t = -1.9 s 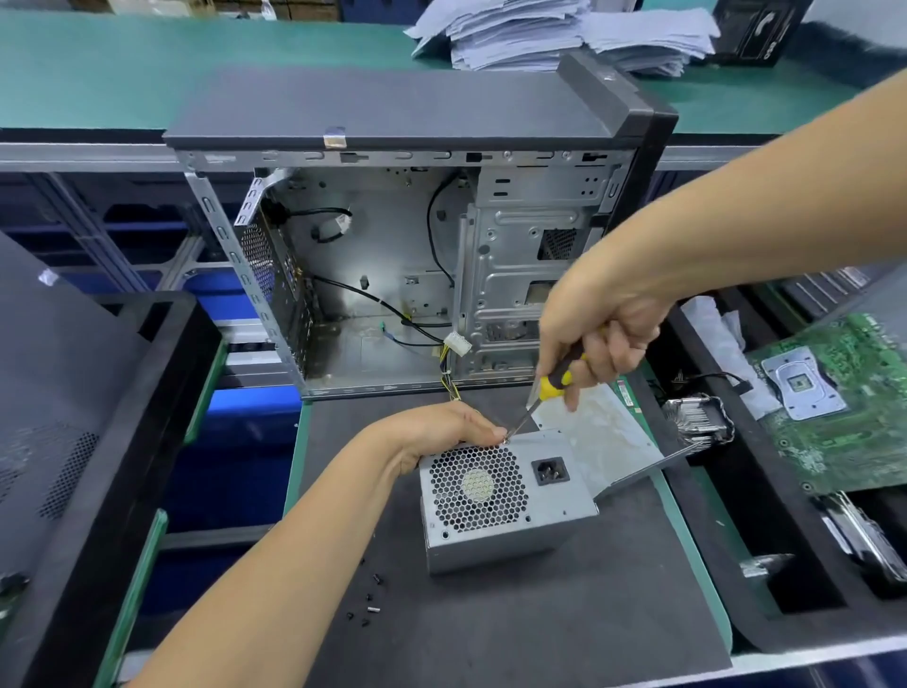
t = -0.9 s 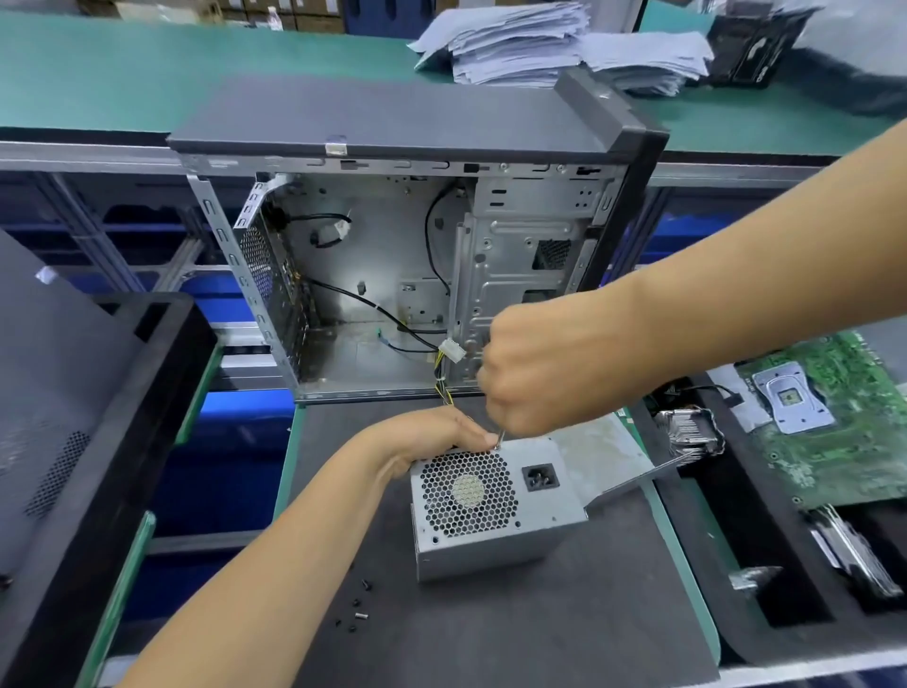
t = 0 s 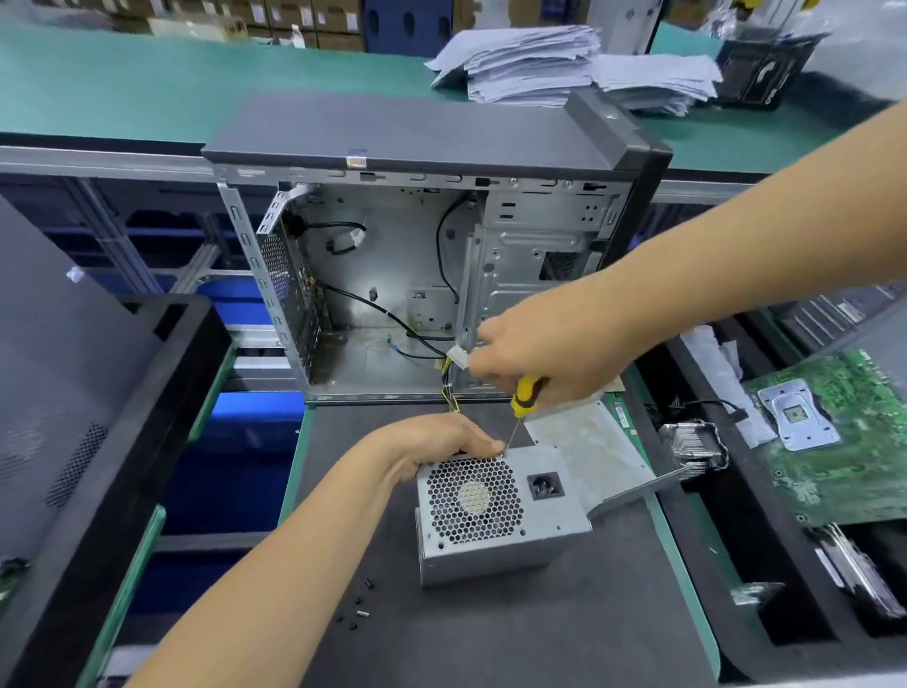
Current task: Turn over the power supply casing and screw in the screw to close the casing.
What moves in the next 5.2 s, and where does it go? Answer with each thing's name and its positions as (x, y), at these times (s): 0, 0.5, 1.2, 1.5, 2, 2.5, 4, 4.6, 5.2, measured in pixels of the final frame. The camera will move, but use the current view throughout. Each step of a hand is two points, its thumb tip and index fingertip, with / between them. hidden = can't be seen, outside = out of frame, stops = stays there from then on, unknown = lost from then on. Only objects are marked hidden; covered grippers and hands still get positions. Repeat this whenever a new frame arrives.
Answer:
yellow and black screwdriver: (523, 400) (540, 413) (526, 413) (534, 421) (508, 449) (536, 403) (528, 426) (517, 445) (521, 439)
grey metal power supply: (503, 508) (501, 510) (505, 516) (504, 514) (503, 521) (500, 524) stops
small screw: (505, 452) (502, 454) (505, 458) (502, 461) (500, 470) (500, 467) (490, 471) stops
right hand: (545, 392)/(533, 372) (542, 410)/(584, 406) (513, 388)/(527, 363) (550, 424)/(576, 416) (525, 372)/(544, 386) (561, 398)/(565, 383) (533, 422)/(566, 421) (545, 418)/(563, 424) (538, 411)/(559, 413)

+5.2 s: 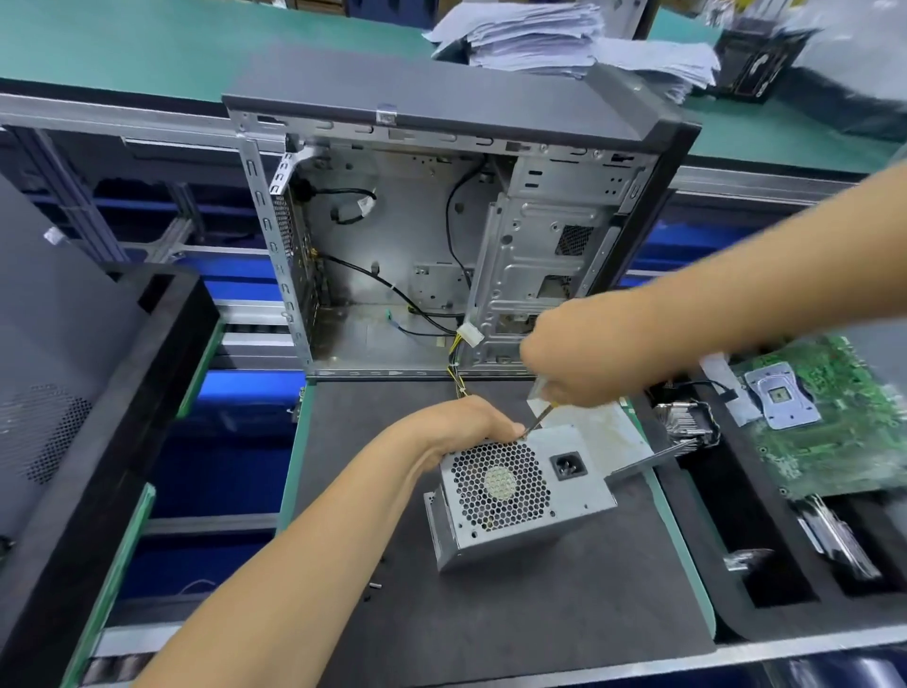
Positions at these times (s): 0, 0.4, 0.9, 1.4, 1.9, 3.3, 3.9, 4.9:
yellow and black screwdriver: (550, 407) (549, 404) (587, 393) (578, 387) (558, 403) (499, 445) (472, 506) (496, 508)
left hand: (517, 431)/(516, 440) (519, 427)/(521, 445) (522, 430)/(522, 443) (521, 434)/(524, 448) (519, 429)/(519, 440) (386, 577)/(382, 581) (400, 502)/(406, 494) (445, 496)/(454, 520)
right hand: (565, 380)/(591, 381) (589, 354)/(585, 362) (606, 416)/(637, 406) (560, 377)/(592, 407) (558, 403)/(589, 394) (497, 453)/(511, 475) (453, 534)/(449, 516) (488, 517)/(498, 520)

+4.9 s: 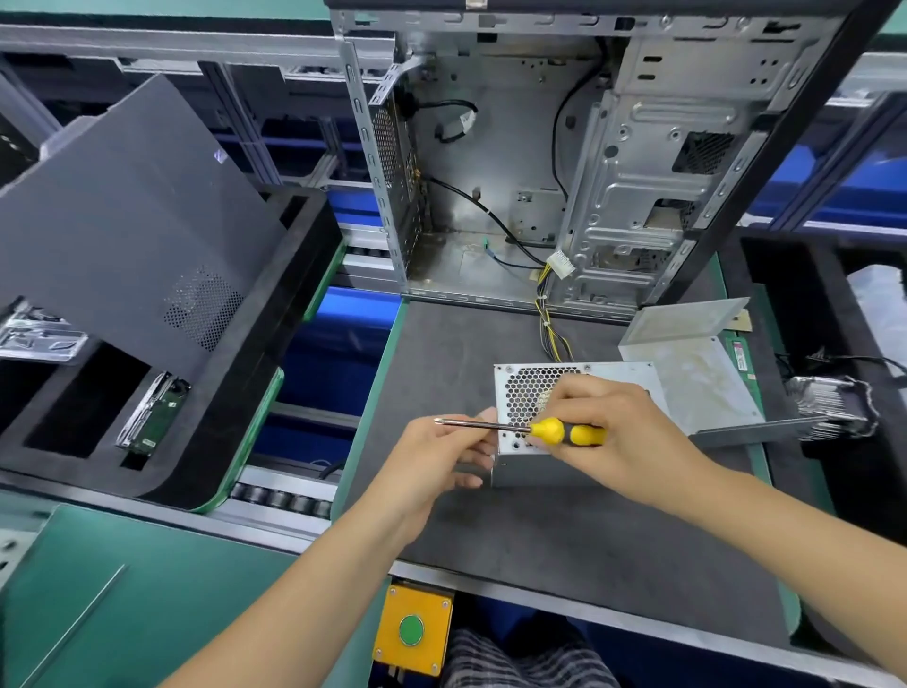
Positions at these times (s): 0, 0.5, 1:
yellow and black screwdriver: (543, 430) (533, 440) (529, 457)
left hand: (497, 411)/(504, 436) (510, 413)/(515, 433) (519, 445)/(517, 451)
right hand: (532, 435)/(543, 442) (530, 443)/(522, 443) (533, 465)/(511, 451)

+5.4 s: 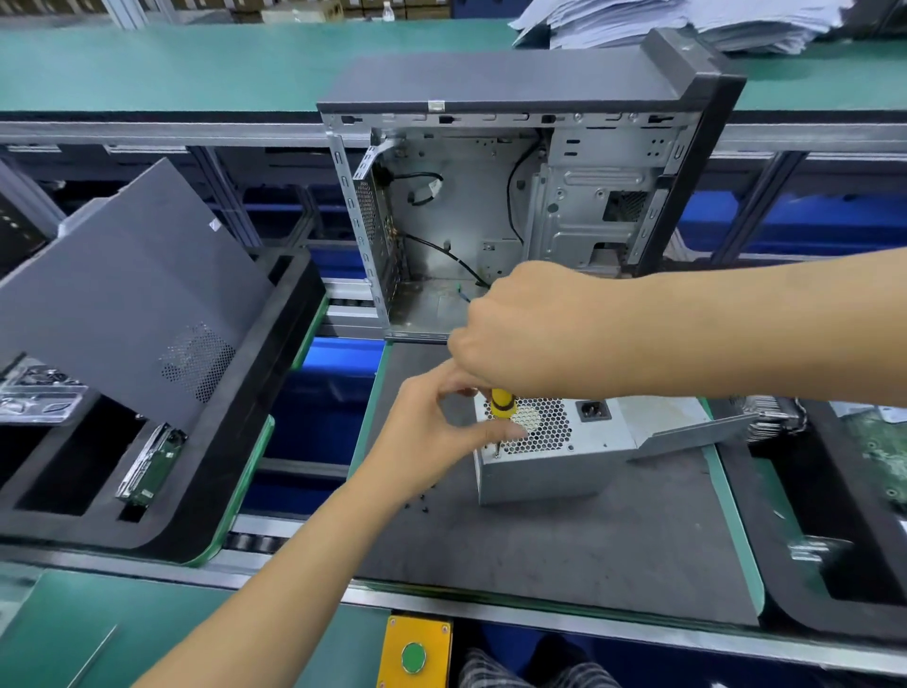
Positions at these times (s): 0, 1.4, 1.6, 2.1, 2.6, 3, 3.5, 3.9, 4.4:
left hand: (525, 427)/(511, 392) (516, 416)/(529, 387) (500, 413)/(520, 384) (509, 425)/(523, 393) (508, 423)/(513, 391) (509, 419)/(515, 387) (517, 430)/(519, 399) (506, 414)/(525, 390) (511, 421)/(518, 388)
right hand: (494, 333)/(501, 341) (492, 326)/(521, 328) (514, 370)/(491, 363) (478, 379)/(519, 337) (469, 350)/(520, 329) (507, 352)/(480, 348) (456, 373)/(530, 341) (525, 347)/(497, 344) (520, 367)/(506, 356)

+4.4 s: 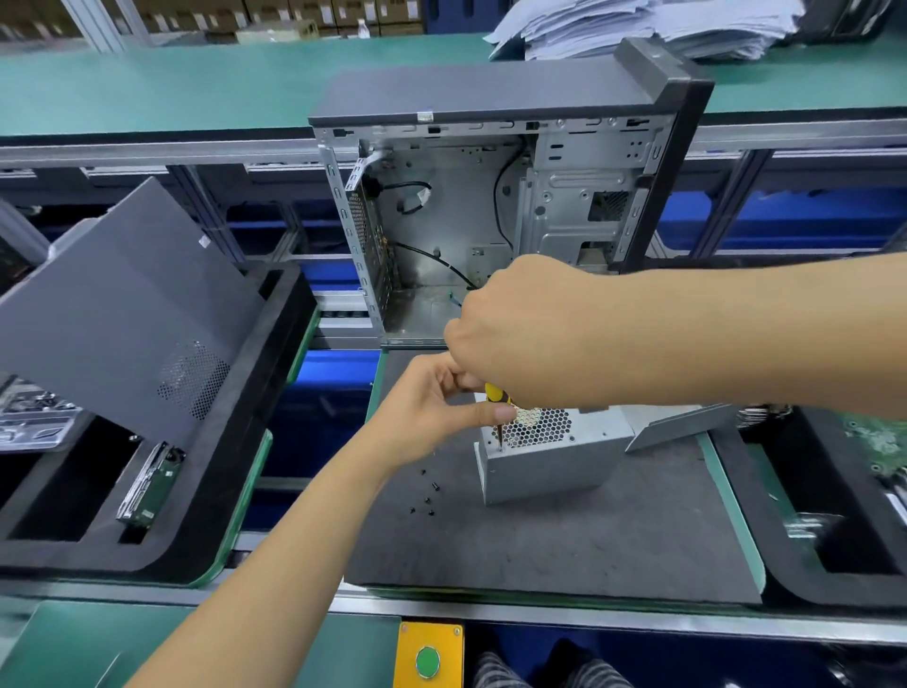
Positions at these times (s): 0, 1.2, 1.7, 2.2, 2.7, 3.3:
yellow and black screwdriver: (496, 393) (520, 328) (573, 335) (577, 412) (580, 437) (578, 415)
small screw: hidden (507, 356) (563, 358) hidden hidden hidden
left hand: (515, 414)/(521, 380) (516, 357)/(516, 353) (567, 367)/(584, 365) (537, 421)/(559, 408) (571, 444)/(570, 428) (578, 440)/(569, 424)
right hand: (521, 362)/(509, 350) (506, 355)/(518, 347) (563, 351)/(578, 355) (568, 423)/(583, 424) (583, 438)/(584, 437) (579, 432)/(582, 424)

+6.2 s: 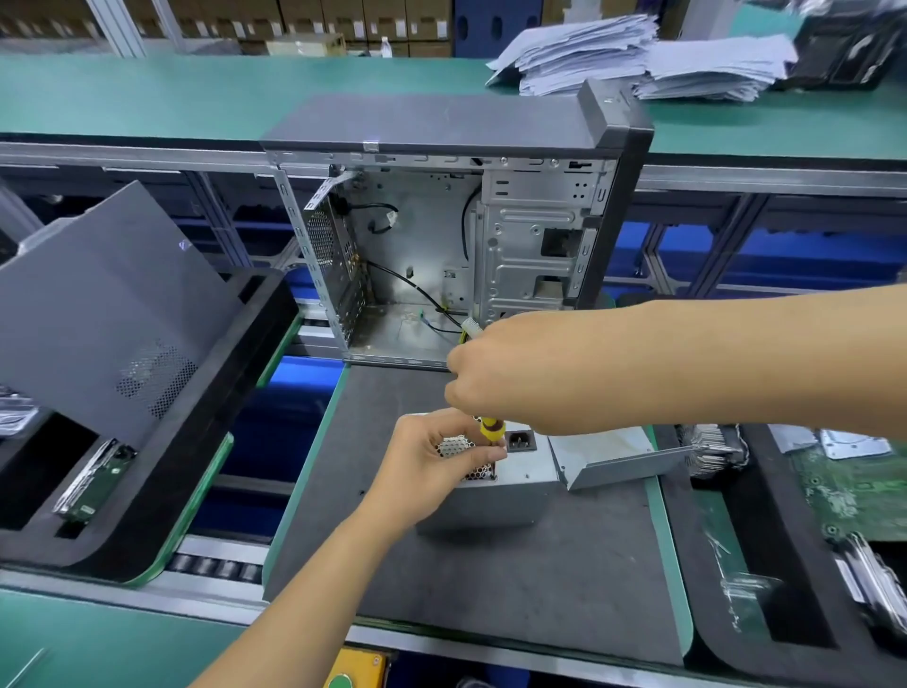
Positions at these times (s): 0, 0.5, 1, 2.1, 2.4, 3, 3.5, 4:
yellow and black screwdriver: (492, 427) (491, 420) (488, 413) (513, 417) (518, 463) (504, 447) (493, 434) (494, 421)
grey metal power supply: (488, 470) (488, 470) (488, 470) (488, 470) (490, 505) (487, 466) stops
small screw: (493, 477) (492, 480) (488, 484) (484, 487) (492, 548) (479, 503) (469, 471) (471, 470)
left hand: (502, 448)/(500, 450) (498, 448)/(499, 450) (509, 431)/(496, 433) (519, 446)/(494, 432) (534, 481)/(531, 455) (436, 451)/(442, 456) (447, 454)/(457, 455) (450, 453)/(459, 454)
right hand: (471, 378)/(481, 384) (497, 375)/(476, 376) (499, 381)/(480, 367) (506, 416)/(536, 415) (503, 448)/(545, 445) unknown

